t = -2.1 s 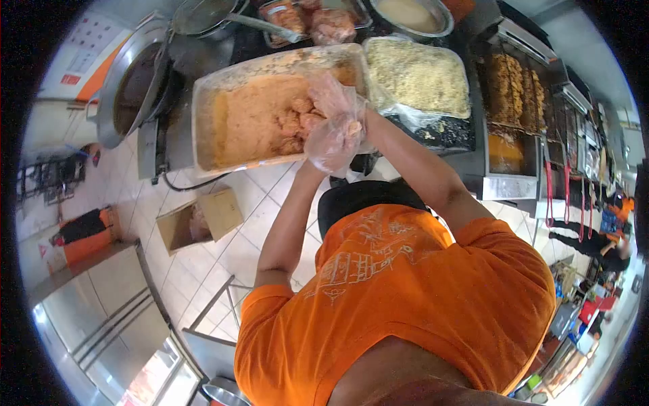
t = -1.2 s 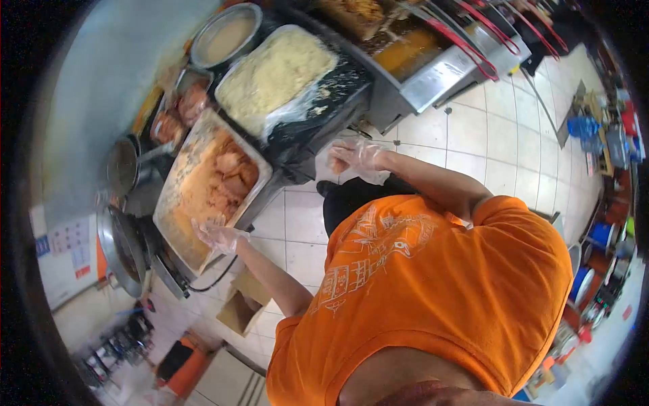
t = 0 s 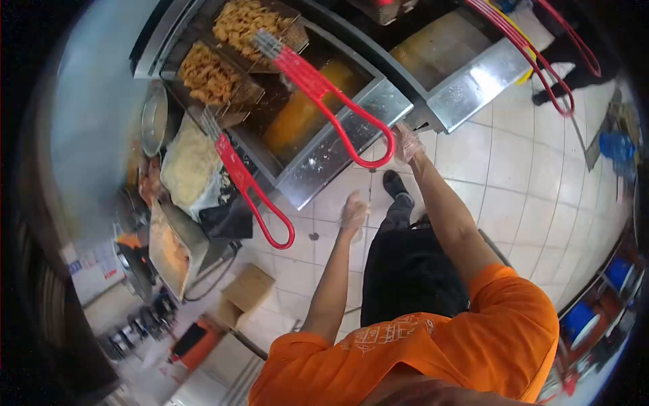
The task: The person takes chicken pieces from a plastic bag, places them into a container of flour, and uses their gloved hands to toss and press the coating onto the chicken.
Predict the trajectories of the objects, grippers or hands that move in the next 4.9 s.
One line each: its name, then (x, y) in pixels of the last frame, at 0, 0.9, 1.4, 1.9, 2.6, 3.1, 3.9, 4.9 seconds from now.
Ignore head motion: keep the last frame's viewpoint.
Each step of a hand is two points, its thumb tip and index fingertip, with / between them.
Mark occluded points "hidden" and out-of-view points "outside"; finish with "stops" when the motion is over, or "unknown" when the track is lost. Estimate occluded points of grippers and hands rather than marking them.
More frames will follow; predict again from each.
steel fryer cabinet door with yellow label: hidden (383, 184) (345, 254) (349, 240) (354, 217) (398, 71) (398, 71) hidden
left hand: (368, 204)/(359, 189) (384, 259)/(382, 248) (346, 271)/(340, 276) (327, 258)/(321, 267) (379, 260)/(378, 261) (377, 271)/(380, 263) (333, 327)/(334, 326) (207, 305)/(208, 302)
right hand: (397, 116)/(386, 117) (417, 181)/(425, 187) (372, 145)/(368, 135) (367, 134)/(363, 129) (433, 231)/(435, 227) (410, 271)/(408, 265) (313, 240)/(317, 235) (202, 244)/(202, 241)

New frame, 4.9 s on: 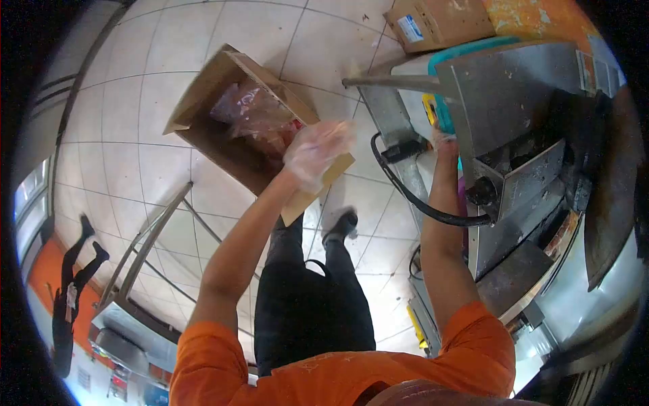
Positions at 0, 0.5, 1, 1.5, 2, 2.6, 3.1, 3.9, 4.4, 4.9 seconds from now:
teal plastic bin lid: (443, 86) (426, 124) (436, 137) hidden hidden hidden (401, 108) (401, 108) hidden hidden
clear plastic bag of seasoned flour: hidden hidden hidden (442, 128) (438, 132) (450, 133) (434, 232) (469, 377) (507, 354) (505, 339)
left hand: (341, 131)/(345, 124) (417, 137)/(416, 130) (439, 142)/(432, 136) (473, 178)/(474, 169) (467, 193)/(469, 186) (460, 195)/(464, 189) (433, 159)/(434, 153) (446, 394)/(475, 382) (520, 345)/(521, 341) (524, 338)/(525, 330)
right hand: (444, 118)/(444, 115) (447, 152)/(438, 138) (410, 161)/(398, 151) (461, 148)/(456, 143) (467, 170)/(464, 165) (459, 173)/(457, 169) (444, 252)/(439, 244) (478, 389)/(482, 378) (540, 354)/(542, 345) (532, 330)/(530, 324)

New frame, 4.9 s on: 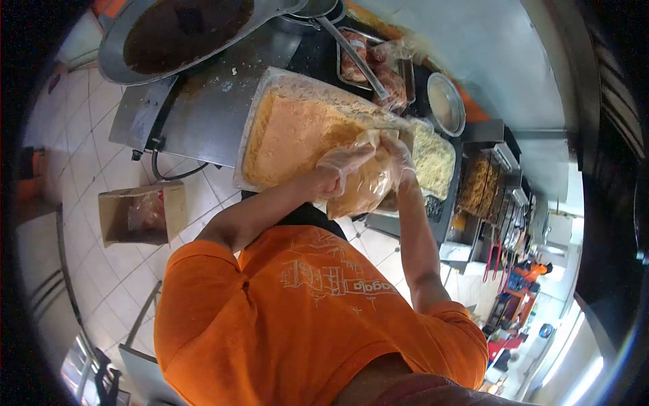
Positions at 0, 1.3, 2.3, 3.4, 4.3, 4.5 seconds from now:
clear plastic bag of seasoned flour: (363, 178) (364, 171) (370, 153) (398, 180) (407, 175) (408, 180)
left hand: (370, 150)/(374, 143) (357, 136)/(367, 145) (349, 133)/(370, 142) (389, 168)/(403, 177) (409, 174)/(409, 179) (414, 187)/(421, 188)
right hand: (387, 132)/(378, 132) (384, 134)/(367, 135) (398, 137)/(395, 128) (398, 158)/(395, 154) (420, 151)/(425, 144) (416, 156)/(416, 149)

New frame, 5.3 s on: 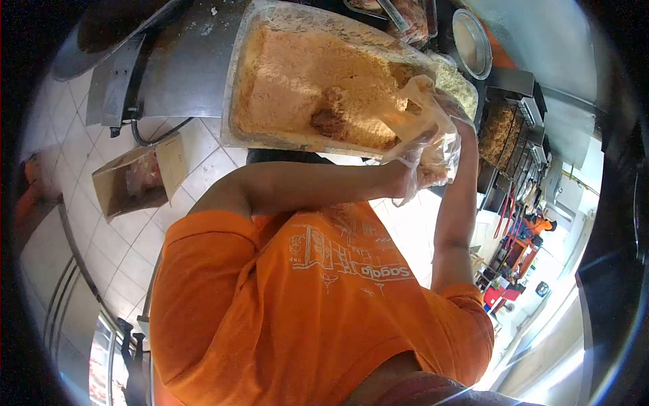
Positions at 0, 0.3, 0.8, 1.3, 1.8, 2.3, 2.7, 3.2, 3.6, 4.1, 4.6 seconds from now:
clear plastic bag of seasoned flour: (426, 132) (416, 124) (404, 124) (407, 118) (395, 111) (401, 114) (392, 110) (382, 114) (382, 95) (393, 78) (392, 92)
left hand: (436, 127)/(442, 142) (407, 108)/(442, 130) (390, 112)/(415, 125) (392, 110)/(418, 123) (375, 93)/(400, 106) (383, 101)/(394, 106) (369, 94)/(391, 109) (377, 98)/(379, 92) (356, 82)/(356, 86) (373, 80)/(365, 51) (356, 95)/(362, 73)
right hand: (435, 99)/(428, 89) (422, 87)/(421, 88) (410, 93)/(405, 97) (428, 93)/(424, 79) (436, 90)/(432, 83) (433, 86)/(425, 76) (430, 77)/(426, 62) (397, 93)/(404, 86) (440, 84)/(440, 74) (446, 83)/(443, 76) (434, 86)/(433, 74)

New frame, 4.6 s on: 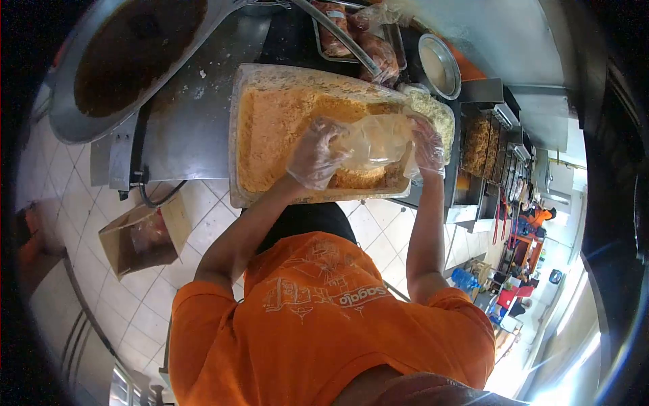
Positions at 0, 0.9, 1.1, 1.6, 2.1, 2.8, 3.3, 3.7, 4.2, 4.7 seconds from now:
clear plastic bag of seasoned flour: (375, 142) (404, 55) (382, 39) stops
pile of raw chicken pieces: hidden hidden hidden (367, 162) (359, 137) (327, 128) (333, 121) (342, 114) (350, 134) (336, 132)
left hand: (345, 150)/(347, 130) (405, 144)/(420, 133) (357, 161)/(359, 147) (365, 163)/(366, 145) (348, 152)/(357, 117) (308, 128)/(303, 116) (306, 114)/(309, 101) (336, 130)/(338, 112) (346, 132)/(342, 125) (334, 124)/(319, 121)
right hand: (411, 125)/(408, 115) (441, 56)/(435, 57) (420, 48)/(415, 47) (372, 170)/(371, 149) (381, 149)/(373, 120) (363, 135)/(361, 125) (360, 111)/(361, 99) (354, 109)/(359, 110) (367, 143)/(369, 131) (359, 123)/(355, 120)

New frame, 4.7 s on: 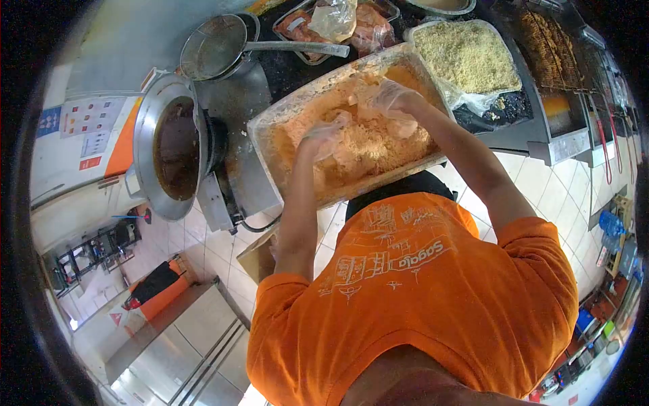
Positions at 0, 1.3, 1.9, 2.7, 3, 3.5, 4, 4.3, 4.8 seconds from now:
pile of raw chicken pieces: (362, 120) (353, 114) (348, 119) (351, 102) (353, 112) (354, 122) (344, 112) (347, 102) (358, 113)
left hand: (344, 120)/(340, 120) (337, 105)/(320, 110) (338, 130)/(322, 123) (341, 86)/(335, 90) (345, 117)/(337, 116) (340, 121)/(338, 118) (323, 120)/(326, 111) (331, 110)/(322, 106) (339, 128)/(332, 114)
right hand: (375, 101)/(373, 99) (371, 98)/(376, 88) (370, 110)/(370, 105) (360, 91)/(358, 84) (362, 109)/(363, 103) (358, 114)/(363, 109) (363, 107)/(360, 97) (357, 92)/(373, 92) (377, 111)/(380, 103)

